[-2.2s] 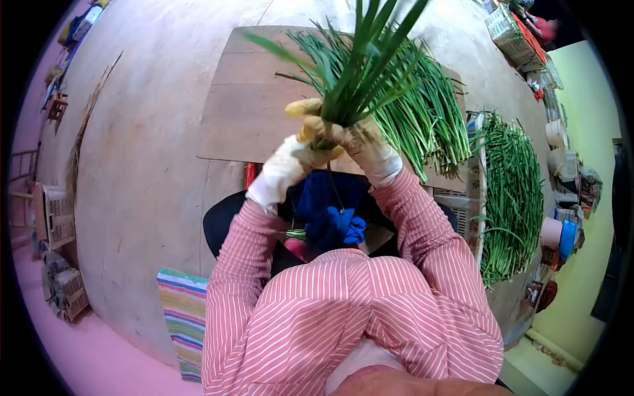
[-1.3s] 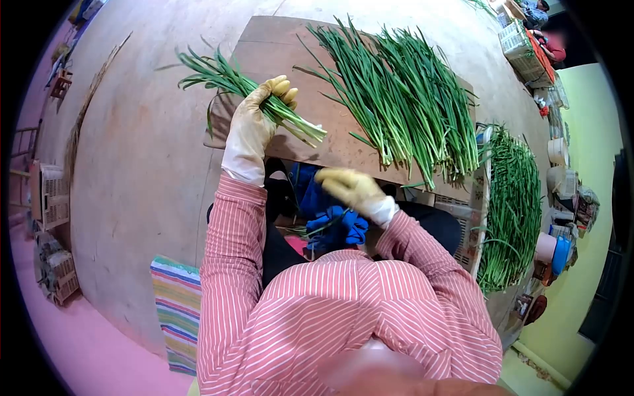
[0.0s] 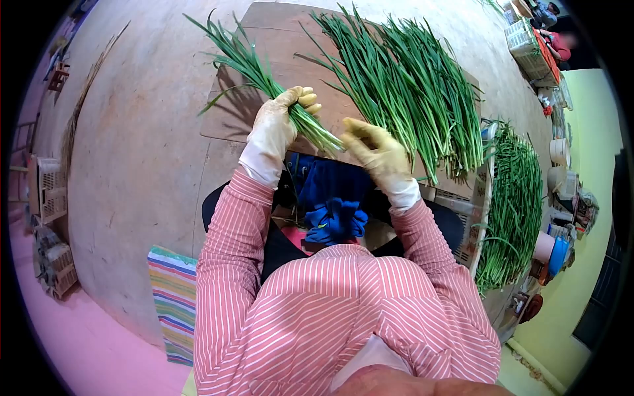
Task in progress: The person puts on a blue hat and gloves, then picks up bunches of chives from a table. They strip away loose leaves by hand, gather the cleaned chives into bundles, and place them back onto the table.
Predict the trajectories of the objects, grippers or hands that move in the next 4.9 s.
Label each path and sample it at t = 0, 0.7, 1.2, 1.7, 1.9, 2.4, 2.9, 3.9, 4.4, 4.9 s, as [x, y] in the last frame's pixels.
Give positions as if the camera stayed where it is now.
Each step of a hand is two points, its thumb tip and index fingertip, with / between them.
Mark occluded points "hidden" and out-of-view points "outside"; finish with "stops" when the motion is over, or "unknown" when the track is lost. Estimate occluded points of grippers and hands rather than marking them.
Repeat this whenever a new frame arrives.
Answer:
small bunch of green chives: [269, 89] [278, 91] [280, 89] [293, 81] [311, 88] [320, 105] [323, 119] [366, 120] [365, 123] [361, 125]
left hand: [293, 88]/[304, 89] [307, 91]/[319, 94] [303, 90]/[317, 93] [317, 92]/[336, 93] [324, 95]/[346, 97] [332, 126]/[338, 134] [343, 144]/[351, 143] [373, 163]/[379, 160] [369, 161]/[376, 159] [365, 161]/[372, 159]
right hand: [349, 138]/[351, 122] [324, 152]/[321, 163] [333, 163]/[322, 157] [330, 153]/[330, 135] [324, 162]/[319, 167] [336, 168]/[329, 177] [334, 184]/[332, 199] [391, 103]/[387, 109] [427, 102]/[416, 100] [425, 111]/[421, 115]

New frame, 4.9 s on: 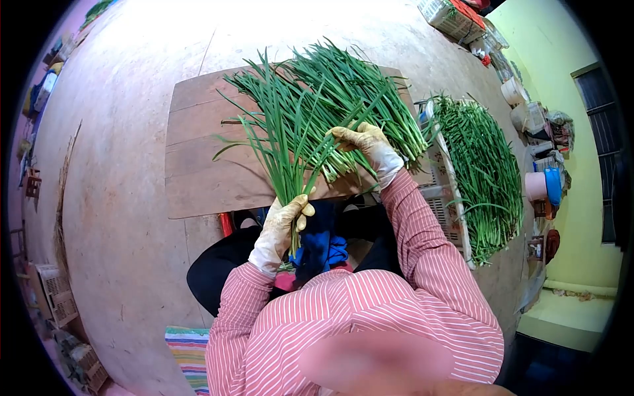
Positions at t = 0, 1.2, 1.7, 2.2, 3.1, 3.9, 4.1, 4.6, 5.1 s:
small bunch of green chives: [287, 166] [226, 170] [232, 158] [269, 112] [218, 149] [242, 154] [250, 152] [218, 176] [239, 171]
left hand: [302, 197]/[310, 191] [245, 172]/[258, 154] [261, 172]/[274, 162] [263, 175]/[269, 167] [225, 143]/[241, 140] [233, 171]/[252, 169] [240, 173]/[262, 170] [218, 181]/[238, 181] [288, 229]/[283, 210]
right hand: [337, 129]/[339, 133] [289, 220]/[290, 224] [303, 206]/[306, 173] [258, 142]/[241, 128] [261, 176]/[258, 184] [272, 185]/[272, 196] [278, 187]/[278, 195] [266, 196]/[263, 191] [283, 189]/[292, 192]

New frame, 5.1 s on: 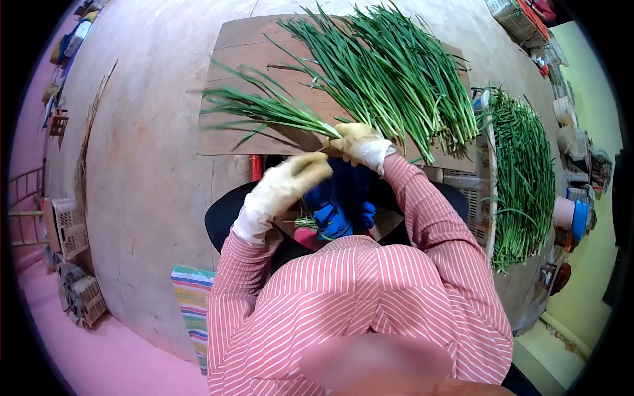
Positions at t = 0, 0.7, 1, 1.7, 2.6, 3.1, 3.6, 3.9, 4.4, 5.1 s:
small bunch of green chives: [282, 114] [281, 131] [290, 138] [287, 136] [280, 129] [268, 142] [229, 74] [245, 79] [246, 91] [246, 91]
left hand: [325, 181]/[323, 162] [284, 123]/[306, 125] [290, 124]/[312, 121] [292, 126]/[310, 123] [295, 129]/[312, 126] [301, 148]/[292, 148] [246, 98]/[232, 89] [262, 90]/[232, 84] [318, 135]/[315, 125] [323, 131]/[326, 130]
right hand: [326, 141]/[334, 146] [314, 179]/[306, 197] [330, 158]/[310, 186] [325, 174]/[313, 183] [319, 177]/[311, 178] [306, 196]/[314, 190] [385, 132]/[389, 119] [415, 118]/[416, 111] [406, 119]/[403, 118] [389, 122]/[386, 127]

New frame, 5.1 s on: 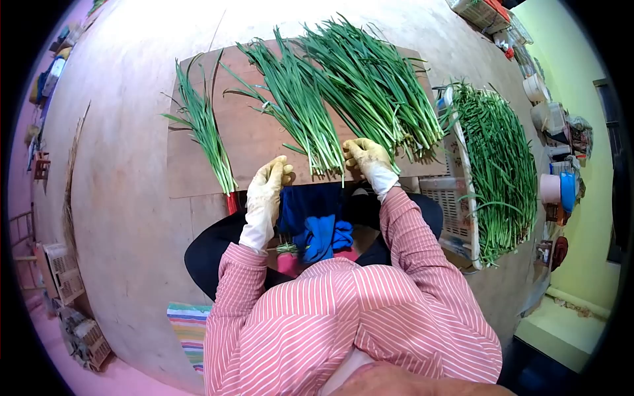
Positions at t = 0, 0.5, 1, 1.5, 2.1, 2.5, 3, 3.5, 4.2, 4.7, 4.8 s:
thick bunch of green chives: [302, 111] [302, 111] [302, 111] [302, 111] [302, 111] [302, 111] [302, 111] [293, 102] [281, 154] [223, 153] [215, 156]
single chive stalk: hidden hidden [304, 163] [293, 159] [198, 138] hidden hidden hidden hidden hidden hidden
left hand: [280, 163]/[284, 161] [284, 161]/[289, 161] [297, 172]/[314, 174] [309, 180]/[312, 182] [207, 147]/[208, 151] [214, 157]/[196, 153] [262, 154]/[251, 145] [267, 153]/[260, 144] [261, 146]/[291, 147] [211, 131]/[222, 110] [188, 134]/[195, 116]
right hand: [347, 142]/[345, 147] [337, 150]/[334, 159] [300, 211]/[302, 224] [301, 207]/[307, 207] [326, 191]/[324, 195] [350, 165]/[359, 172] [349, 161]/[358, 167] [292, 146]/[327, 102] [289, 201]/[281, 191] [292, 166]/[277, 172] [310, 153]/[297, 148]

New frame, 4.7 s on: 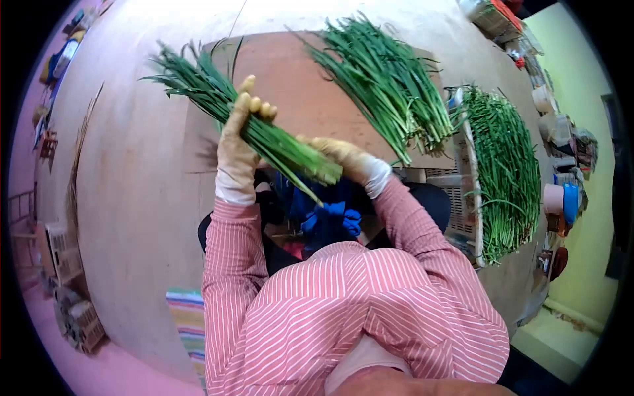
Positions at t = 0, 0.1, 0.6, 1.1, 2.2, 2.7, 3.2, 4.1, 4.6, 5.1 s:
thick bunch of green chives: [250, 124] [239, 128] [239, 130] [233, 132] [246, 132] [245, 135] [243, 132] [243, 132] [258, 134] [253, 132]
left hand: [243, 99]/[252, 84] [218, 101]/[225, 87] [221, 107]/[227, 96] [210, 108]/[216, 98] [224, 106]/[232, 94] [224, 106]/[234, 94] [225, 106]/[235, 93] [221, 106]/[230, 94] [257, 110]/[268, 100] [241, 107]/[252, 97]
right hand: [314, 141]/[298, 148] [332, 131]/[318, 128] [302, 144]/[297, 128] [356, 155]/[356, 149] [321, 137]/[323, 122] [323, 144]/[320, 133] [328, 144]/[326, 136] [315, 144]/[310, 136] [307, 145]/[307, 141] [325, 149]/[317, 140]

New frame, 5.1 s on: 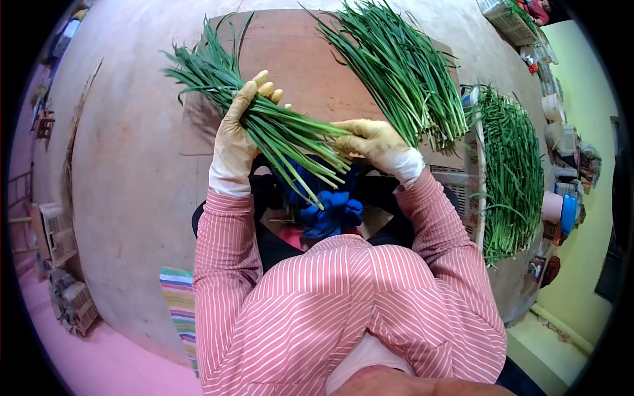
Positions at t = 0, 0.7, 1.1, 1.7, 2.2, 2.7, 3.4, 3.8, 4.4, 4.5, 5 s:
thick bunch of green chives: [260, 117] [256, 112] [250, 110] [248, 106] [247, 104] [220, 106] [236, 107] [227, 107] [227, 108] [225, 108] [264, 105]
left hand: [247, 89]/[261, 78] [238, 91]/[248, 77] [233, 87]/[242, 78] [239, 87]/[246, 77] [249, 86]/[252, 77] [186, 90]/[197, 78] [216, 95]/[218, 81] [197, 90]/[210, 79] [202, 90]/[212, 80] [201, 90]/[211, 80] [268, 79]/[277, 69]
right hand: [338, 141]/[329, 129] [380, 109]/[371, 104] [335, 136]/[324, 121] [319, 120]/[315, 118] [317, 114]/[313, 117] [360, 209]/[362, 200] [319, 126]/[322, 124] [331, 154]/[327, 151] [326, 146]/[326, 144] [341, 148]/[341, 149] [319, 182]/[316, 116]

